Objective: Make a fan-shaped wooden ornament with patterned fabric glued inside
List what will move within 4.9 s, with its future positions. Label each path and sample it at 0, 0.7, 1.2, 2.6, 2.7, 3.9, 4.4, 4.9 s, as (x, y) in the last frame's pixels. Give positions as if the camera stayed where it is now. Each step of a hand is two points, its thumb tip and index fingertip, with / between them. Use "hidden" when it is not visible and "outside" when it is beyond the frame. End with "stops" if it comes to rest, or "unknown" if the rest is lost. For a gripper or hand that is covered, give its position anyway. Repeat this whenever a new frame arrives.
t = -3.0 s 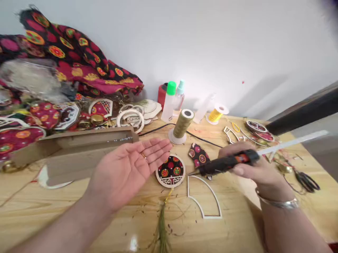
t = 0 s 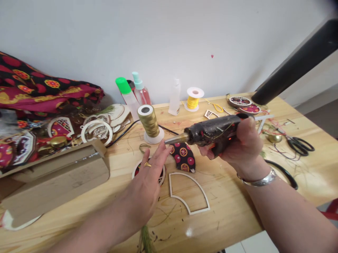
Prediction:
black hot glue gun: (214, 131) (214, 132) (215, 132) (215, 127) (214, 127) (201, 131) (204, 130) (201, 131)
right hand: (248, 117)/(208, 144) (236, 118)/(205, 141) (248, 118)/(215, 150) (250, 111)/(208, 143) (249, 113)/(208, 144) (234, 120)/(197, 143) (244, 118)/(203, 143) (235, 120)/(202, 146)

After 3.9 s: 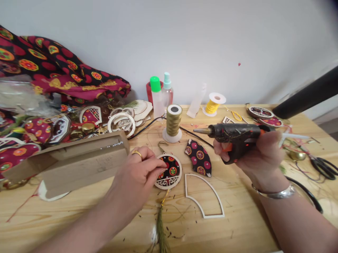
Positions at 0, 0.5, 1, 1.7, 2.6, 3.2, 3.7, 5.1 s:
right hand: (283, 129)/(229, 147) (296, 128)/(235, 147) (284, 129)/(233, 150) (292, 130)/(235, 148) (292, 129)/(235, 154) (294, 128)/(232, 149) (294, 127)/(235, 151) (270, 128)/(225, 144)

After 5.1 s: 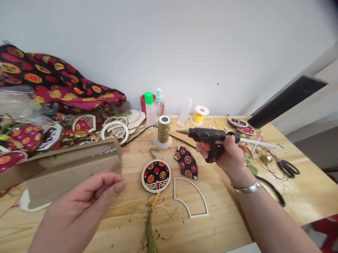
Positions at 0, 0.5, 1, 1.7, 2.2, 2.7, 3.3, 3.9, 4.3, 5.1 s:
black hot glue gun: (211, 138) (213, 147) (206, 150) (203, 156) stops
round wooden fabric ornament with green tassel: (156, 176) (156, 176) (156, 176) (156, 176) (156, 176) (157, 176) (150, 181) (156, 201) (159, 196) (159, 206)
right hand: (231, 136)/(206, 149) (209, 155)/(205, 152) (213, 149)/(205, 148) (167, 199)/(163, 163) (155, 199)/(157, 155) (150, 191)/(154, 154) (133, 214)/(151, 150) (156, 183)/(163, 192) (160, 174)/(165, 184) (156, 183)/(164, 196)

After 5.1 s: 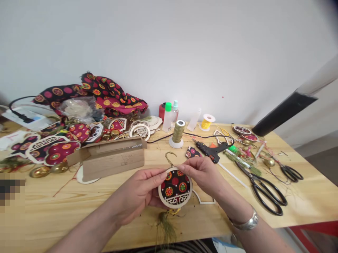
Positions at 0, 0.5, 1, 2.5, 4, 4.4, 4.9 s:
round wooden fabric ornament with green tassel: (175, 188) (172, 182) (173, 185) (172, 187) (171, 181) stops
left hand: (172, 173)/(181, 169) (170, 170)/(178, 169) (171, 171)/(177, 176) (169, 171)/(178, 175) (168, 169)/(175, 169) stops
right hand: (177, 165)/(181, 177) (171, 177)/(166, 178) (171, 176)/(169, 183) (177, 169)/(177, 175) (183, 165)/(184, 174) (185, 165)/(189, 174) (180, 177)/(179, 185)

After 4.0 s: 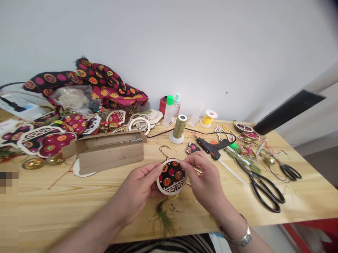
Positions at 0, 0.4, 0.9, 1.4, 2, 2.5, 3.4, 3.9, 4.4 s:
left hand: (169, 165)/(176, 165) (169, 164)/(175, 165) (168, 164)/(176, 165) (167, 163)/(173, 164) (169, 164)/(175, 165) (171, 166)/(177, 166) (167, 166)/(173, 174) (171, 170)/(177, 169) (171, 168)/(176, 168)
right hand: (184, 161)/(185, 171) (186, 161)/(190, 171) (181, 173)/(180, 182) (198, 163)/(199, 172) (187, 166)/(183, 165) (183, 161)/(181, 169) (171, 173)/(168, 179) (177, 165)/(176, 173) (193, 160)/(194, 166)

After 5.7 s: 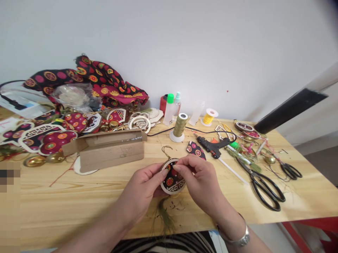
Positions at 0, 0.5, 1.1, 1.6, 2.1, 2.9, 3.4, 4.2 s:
right hand: (178, 165)/(176, 173) (187, 161)/(187, 168) (174, 169)/(173, 177) (178, 165)/(179, 172) (185, 172)/(179, 173) (185, 170)/(180, 178) (205, 172)/(206, 180) (179, 167)/(176, 173)

